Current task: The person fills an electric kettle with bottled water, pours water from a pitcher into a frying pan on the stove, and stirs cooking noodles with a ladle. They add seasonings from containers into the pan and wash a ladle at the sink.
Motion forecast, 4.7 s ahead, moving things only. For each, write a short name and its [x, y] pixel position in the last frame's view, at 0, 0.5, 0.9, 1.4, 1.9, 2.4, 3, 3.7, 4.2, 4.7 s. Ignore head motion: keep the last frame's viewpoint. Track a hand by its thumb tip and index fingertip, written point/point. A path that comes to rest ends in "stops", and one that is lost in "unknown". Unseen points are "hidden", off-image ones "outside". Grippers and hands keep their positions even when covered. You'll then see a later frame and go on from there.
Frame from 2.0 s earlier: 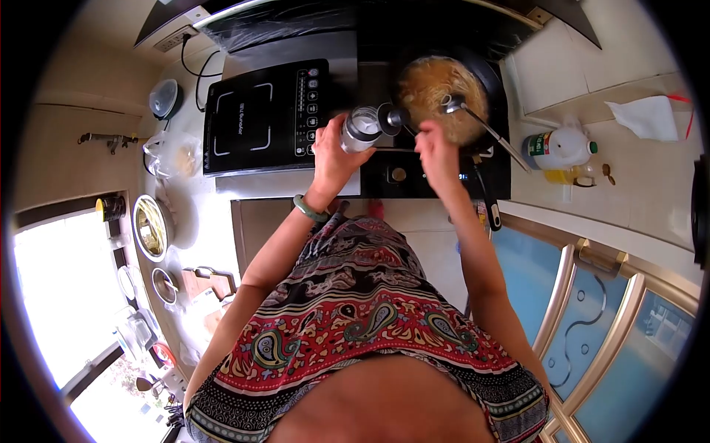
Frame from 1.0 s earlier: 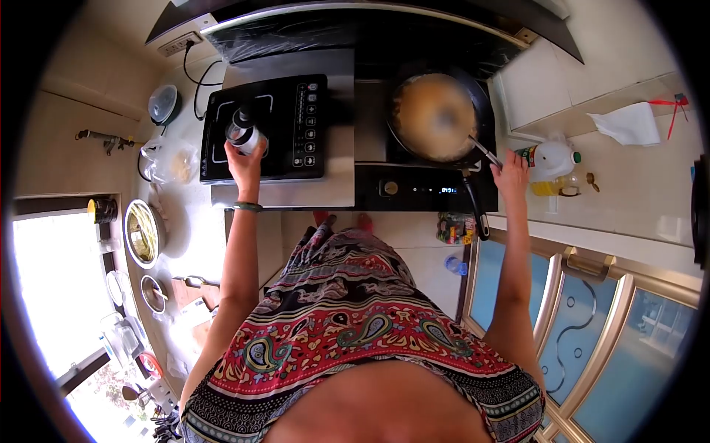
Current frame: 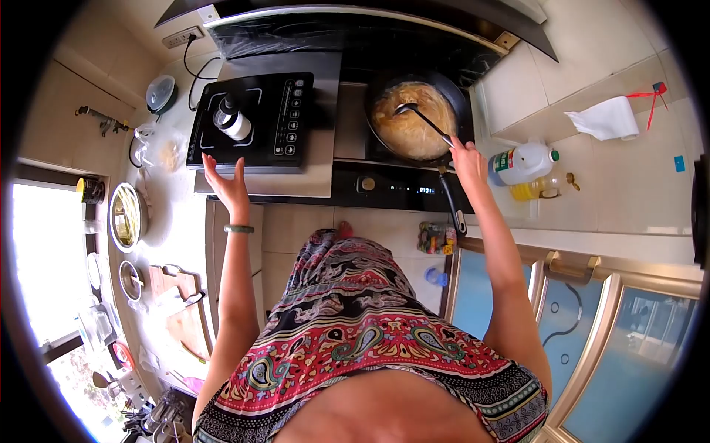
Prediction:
long metal ladle: [428, 121] [455, 151] [464, 152] [447, 112] [467, 129] [451, 139] [468, 127] [472, 150] [471, 123] [457, 146]
left hand: [241, 160]/[204, 153] [252, 217]/[234, 207] [283, 239]/[269, 232] [309, 263]/[295, 257] [315, 260]/[302, 253] unknown
right hand: [453, 150]/[454, 138] [487, 181]/[487, 168] [488, 172]/[487, 161] [469, 129]/[468, 120] [479, 137]/[480, 146] [472, 143]/[471, 154] [473, 126]/[475, 126] [491, 149]/[487, 162] [491, 136]/[491, 132] [476, 162]/[474, 151]

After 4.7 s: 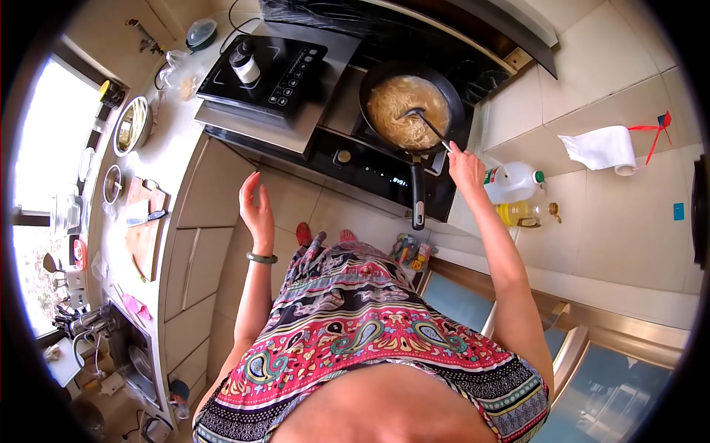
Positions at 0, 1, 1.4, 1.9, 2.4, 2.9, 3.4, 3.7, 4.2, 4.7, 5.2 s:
long metal ladle: [432, 127] [427, 134] [417, 140] [422, 135] [443, 126] [433, 139] [439, 121] [438, 115] [440, 130] [421, 129] [447, 125]
right hand: [452, 154]/[453, 144] [450, 163]/[450, 155] [439, 166]/[440, 158] [444, 163]/[444, 153] [462, 153]/[464, 146] [454, 169]/[455, 157] [464, 152]/[464, 139] [458, 141]/[459, 131] [457, 154]/[458, 149] [440, 159]/[441, 150] [467, 155]/[469, 147]

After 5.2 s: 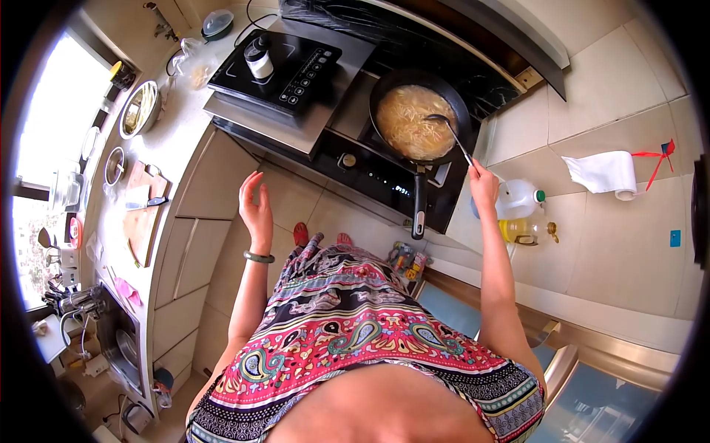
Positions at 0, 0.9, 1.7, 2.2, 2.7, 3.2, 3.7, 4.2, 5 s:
long metal ladle: [454, 136] [423, 138] [419, 144] [431, 112] [445, 149] [454, 152] [448, 105] [428, 119] [443, 142]
right hand: [472, 168]/[474, 160] [443, 167]/[445, 161] [437, 174]/[438, 166] [446, 140]/[449, 132] [458, 149]/[453, 163] [475, 159]/[468, 173] [466, 124]/[470, 121] [446, 145]/[449, 137] [459, 162]/[461, 154]

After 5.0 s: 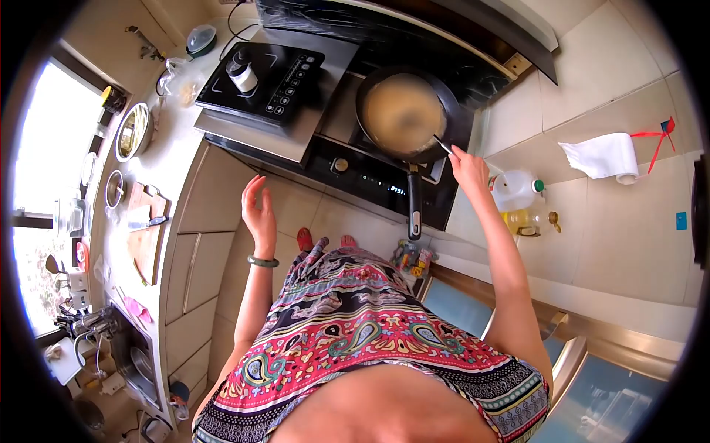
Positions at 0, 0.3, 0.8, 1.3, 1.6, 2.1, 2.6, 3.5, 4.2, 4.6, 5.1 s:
long metal ladle: [436, 138] [435, 102] [432, 146] [453, 140] [453, 123] [441, 105] [438, 138] [421, 139] [428, 139] [428, 107] [422, 142]
left hand: [267, 190]/[266, 179] [260, 196]/[258, 186] [265, 195]/[263, 185] [263, 194]/[262, 184] [262, 194]/[261, 184] [262, 195]/[260, 184] [272, 193]/[270, 182] [268, 195]/[266, 184] [261, 196]/[258, 185] [254, 203]/[250, 192] [259, 197]/[256, 186]
right hand: [453, 158]/[455, 150] [452, 126]/[453, 121] [449, 148]/[441, 159] [471, 144]/[461, 155] [470, 126]/[468, 139] [460, 124]/[460, 118] [451, 168]/[451, 158] [438, 169]/[439, 159] [444, 169]/[443, 158] [442, 123]/[442, 116] [443, 147]/[433, 153]

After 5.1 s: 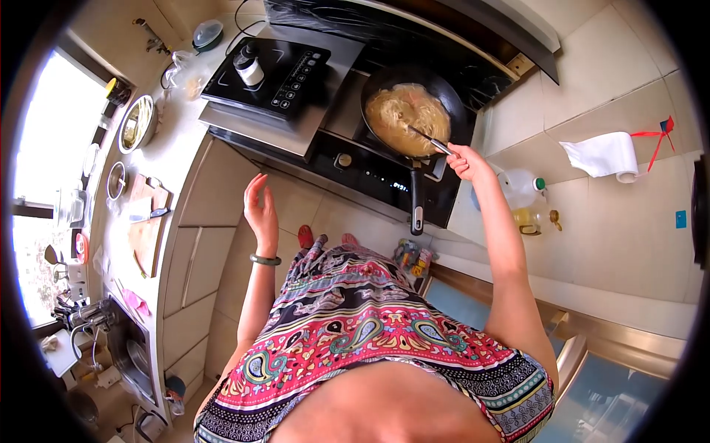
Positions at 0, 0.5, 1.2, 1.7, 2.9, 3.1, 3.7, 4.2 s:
long metal ladle: [428, 138] [456, 131] [452, 142] [432, 117] [428, 153] [428, 153] [430, 152] [411, 116]
left hand: [266, 189]/[264, 177] [273, 186]/[271, 175] [267, 192]/[265, 181] [267, 188]/[265, 177] [257, 194]/[254, 183] [246, 186]/[243, 175] [212, 131]/[213, 122] [234, 116]/[237, 107]
right hand: [449, 143]/[439, 149] [475, 139]/[475, 149] [466, 146]/[468, 156] [449, 129]/[447, 136] [460, 165]/[462, 166] [450, 142]/[451, 139] [431, 191]/[442, 186] [416, 130]/[421, 120]

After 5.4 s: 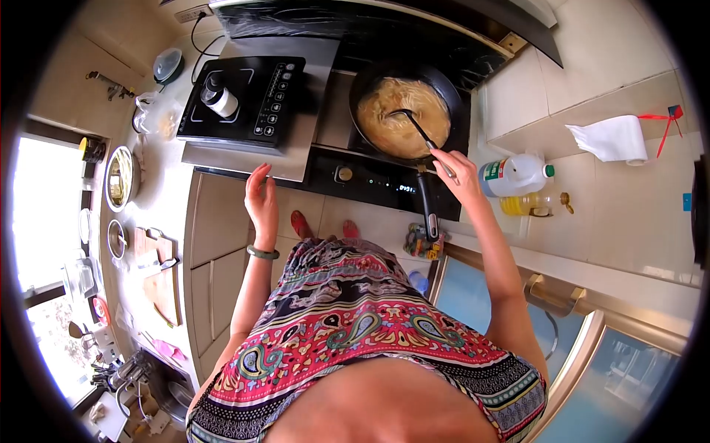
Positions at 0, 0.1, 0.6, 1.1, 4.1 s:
long metal ladle: [423, 133] [427, 140] [446, 151] [461, 111] hidden
left hand: [270, 179]/[268, 167] [276, 177]/[275, 164] [288, 184]/[286, 171] [287, 197]/[285, 186] unknown
right hand: [438, 163]/[437, 151] [447, 175]/[445, 162] [465, 188]/[465, 175] [471, 135]/[472, 124] unknown

